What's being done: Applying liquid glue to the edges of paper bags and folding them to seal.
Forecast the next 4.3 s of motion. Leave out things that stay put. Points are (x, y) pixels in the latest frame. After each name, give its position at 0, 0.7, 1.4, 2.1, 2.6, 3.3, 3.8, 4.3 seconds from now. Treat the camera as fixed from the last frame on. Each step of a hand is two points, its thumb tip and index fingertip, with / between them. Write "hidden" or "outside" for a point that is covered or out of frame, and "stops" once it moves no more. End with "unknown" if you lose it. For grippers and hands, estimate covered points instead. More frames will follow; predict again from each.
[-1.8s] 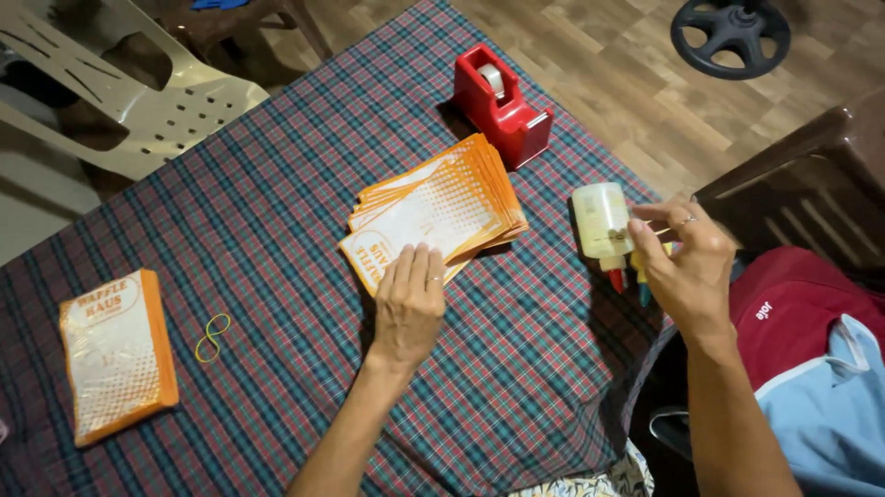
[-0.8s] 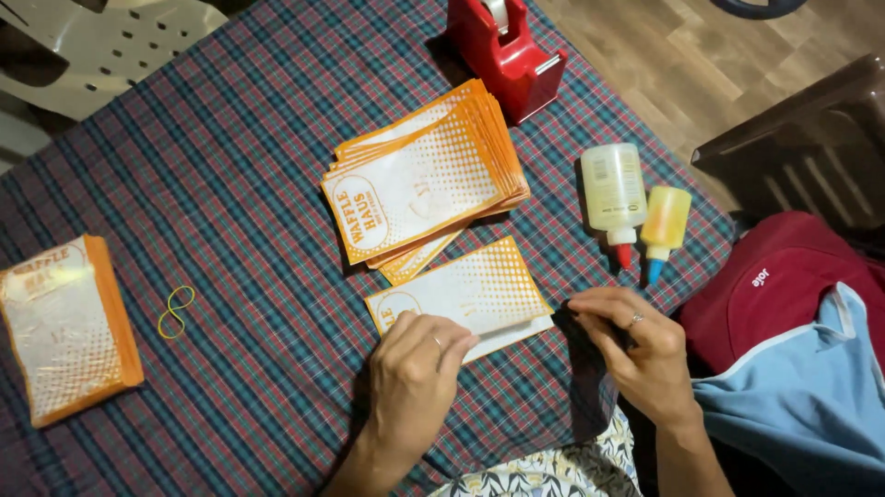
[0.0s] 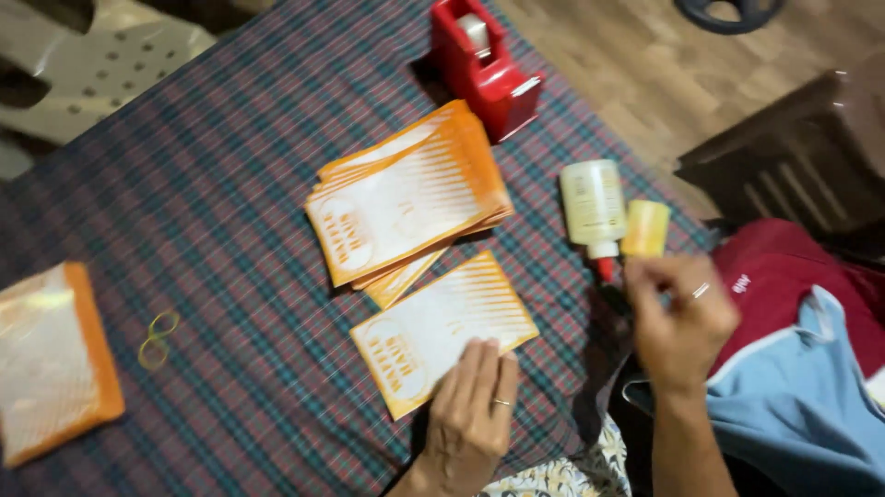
small yellow glue bottle with blue tip: (644, 232) (667, 251) (638, 288) (565, 341) (563, 345) (569, 343) (532, 332) (524, 353)
orange and white Waffle Haus paper bag: (442, 331) (441, 331) (436, 334) (436, 351) (436, 358) (457, 372) stops
left hand: (509, 378)/(510, 361) (509, 360)/(485, 327) (483, 343)/(475, 364) (540, 355)/(514, 362) (510, 342)/(504, 363) (512, 329)/(514, 346) (546, 335)/(531, 311) (511, 350)/(515, 338)
right hand: (635, 261)/(638, 269) (674, 257)/(676, 241) (648, 291)/(647, 267) (569, 342)/(573, 299) (567, 352)/(581, 309) (571, 357)/(593, 320) (566, 318)/(548, 315) (538, 332)/(565, 359)

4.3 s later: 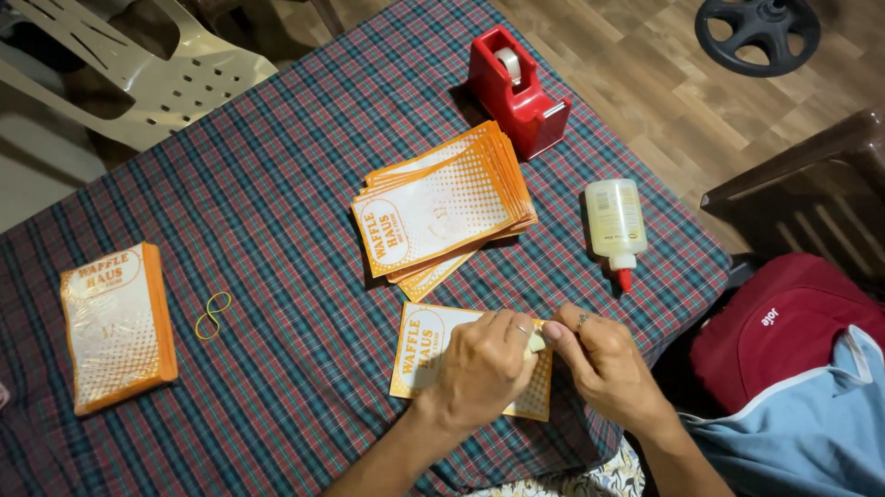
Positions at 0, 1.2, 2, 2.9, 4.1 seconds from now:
small yellow glue bottle with blue tip: (534, 342) (629, 310) (654, 318) (682, 315) (583, 273)
orange and white Waffle Haus paper bag: (472, 360) (474, 364) (473, 348) (471, 313) (466, 312)
left hand: (523, 344)/(527, 331) (513, 451)/(526, 379) (513, 373)/(500, 361) (522, 355)/(487, 377) (518, 336)/(496, 304)
right hand: (548, 327)/(573, 354) (638, 329)/(643, 306) (683, 324)/(651, 307) (686, 327)/(708, 300) (583, 278)/(600, 253)

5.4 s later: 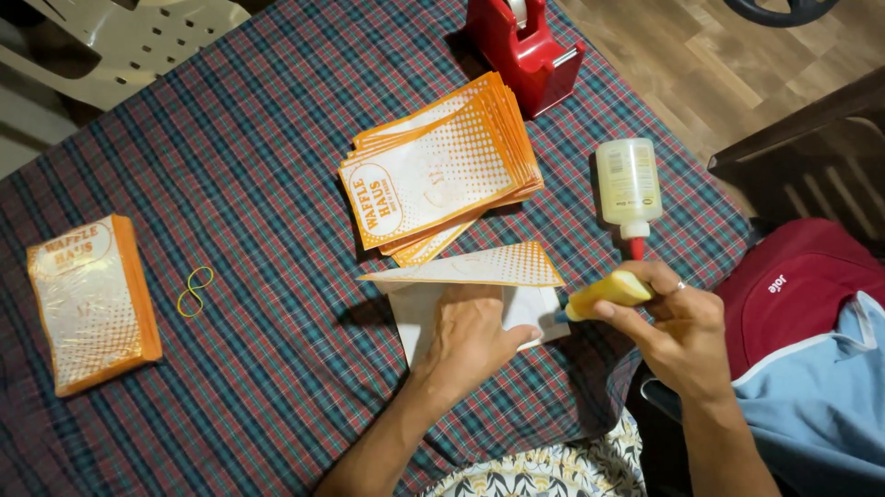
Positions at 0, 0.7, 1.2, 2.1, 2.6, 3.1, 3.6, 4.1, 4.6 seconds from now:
small yellow glue bottle with blue tip: (606, 295) (616, 320) (504, 359) (619, 269) stops
orange and white Waffle Haus paper bag: (473, 298) (470, 296) (472, 301) (477, 311) (477, 321) (475, 314) stops
left hand: (537, 333)/(497, 328) (526, 321)/(489, 330) (500, 288)/(505, 279) (493, 365)/(504, 352) (469, 390)/(463, 385) (458, 374)/(458, 367) (447, 373)/(455, 364) (446, 373)/(445, 362) (432, 376)/(427, 366)
right hand: (594, 309)/(607, 279) (608, 331)/(621, 313) (503, 371)/(511, 341) (611, 276)/(621, 225) (561, 369)/(549, 348) (565, 358)/(551, 341) (562, 359)/(553, 340) (566, 355)/(552, 346) (553, 343)/(538, 290)

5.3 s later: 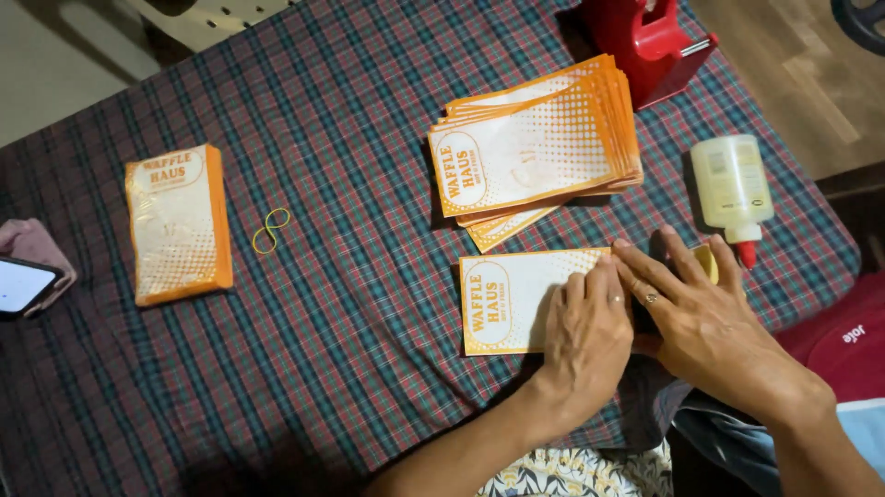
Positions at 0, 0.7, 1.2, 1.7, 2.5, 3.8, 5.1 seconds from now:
small yellow glue bottle with blue tip: (705, 264) (705, 264) (705, 264) (705, 264) (698, 276) (695, 274) (727, 287)
orange and white Waffle Haus paper bag: (541, 301) (544, 300) (546, 313) (558, 350) (345, 318) stops
orange and white Waffle Haus paper bag: (520, 153) (520, 153) (520, 153) (520, 153) (522, 153) (520, 281) (544, 324)
left hand: (614, 299)/(612, 258) (467, 296)/(446, 254) (593, 417)/(561, 293) (494, 348)/(521, 347) (517, 218)/(506, 183) (515, 324)/(512, 320) (546, 345)/(602, 345)
right hand: (630, 343)/(610, 267) (617, 346)/(614, 260) (612, 376)/(606, 292) (710, 345)/(698, 349) (679, 296)/(717, 265) (679, 290)/(713, 263) (726, 287)/(760, 324)

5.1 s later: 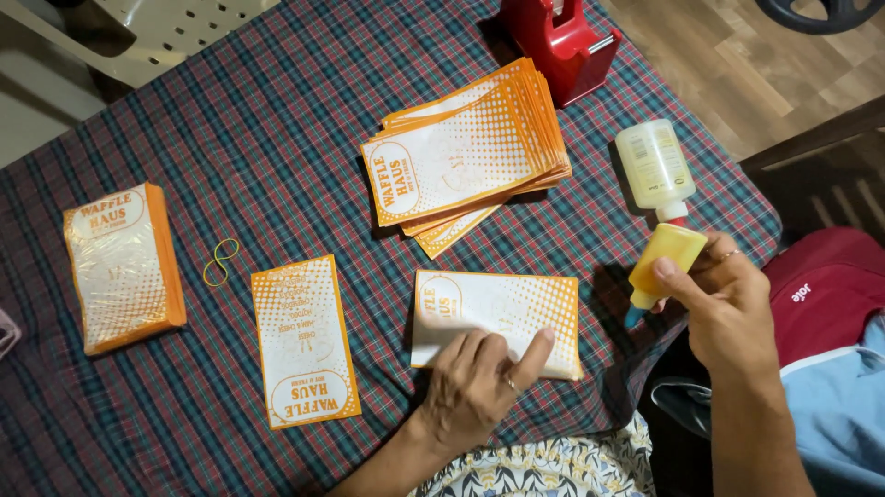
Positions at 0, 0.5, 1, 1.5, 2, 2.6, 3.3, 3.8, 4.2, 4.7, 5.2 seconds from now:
small yellow glue bottle with blue tip: (664, 265) (677, 266) (643, 263) (624, 261) (627, 274) (625, 308) (627, 329) (523, 357) (473, 357) (643, 268) (644, 259)
orange and white Waffle Haus paper bag: (496, 322) (502, 309) (499, 302) (495, 292) (494, 289) (491, 287) (493, 286) (495, 284) (494, 281) (505, 306) (501, 304)
left hand: (502, 342)/(548, 335) (516, 339)/(548, 310) (525, 334)/(507, 360) (546, 318)/(509, 349) (541, 315)/(515, 346) (555, 335)/(512, 336) (520, 323)/(503, 335) (504, 299)/(501, 296) (502, 289)/(477, 327) (552, 393)/(553, 390) (467, 364)/(477, 350)
right hand: (664, 265)/(698, 296) (683, 267)/(702, 247) (640, 275)/(669, 252) (621, 272)/(633, 273) (623, 287)/(642, 270) (624, 326)/(637, 309) (622, 351)/(652, 315) (520, 375)/(530, 346) (470, 376)/(478, 346) (642, 259)/(662, 218) (583, 354)/(575, 336)

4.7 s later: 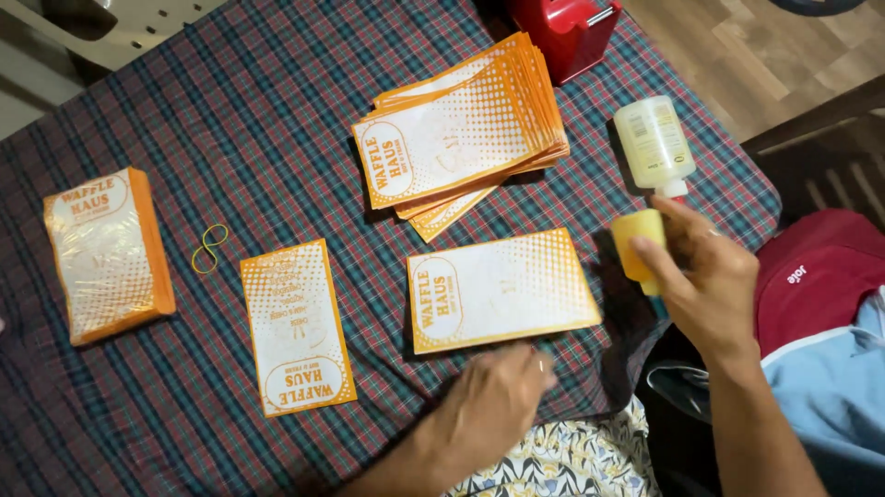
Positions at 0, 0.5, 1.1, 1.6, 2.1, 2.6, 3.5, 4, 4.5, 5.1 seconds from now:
orange and white Waffle Haus paper bag: (501, 290) (497, 288) (495, 288) (499, 290) (500, 290) (497, 291) (348, 317) (290, 331) stops
orange and white Waffle Haus paper bag: (444, 141) (444, 141) (444, 141) (444, 141) (444, 141) (444, 141) (444, 141) (453, 170) (454, 193) (491, 293)
left hand: (548, 376)/(550, 372) (462, 348)/(472, 334) (458, 353)/(470, 336) (475, 335)/(481, 337) (462, 287)/(459, 247) (536, 344)/(505, 279) (325, 324)/(282, 297) (299, 307)/(248, 282) (476, 265)/(451, 234) (502, 339)/(503, 337)
right hand: (639, 240)/(659, 197) (580, 336)/(572, 318) (577, 323)/(560, 290) (574, 321)/(554, 251) (574, 329)/(559, 246) (578, 335)/(558, 280) (542, 220)/(534, 186) (493, 191)/(489, 175) (520, 230)/(507, 214) (614, 313)/(604, 290)

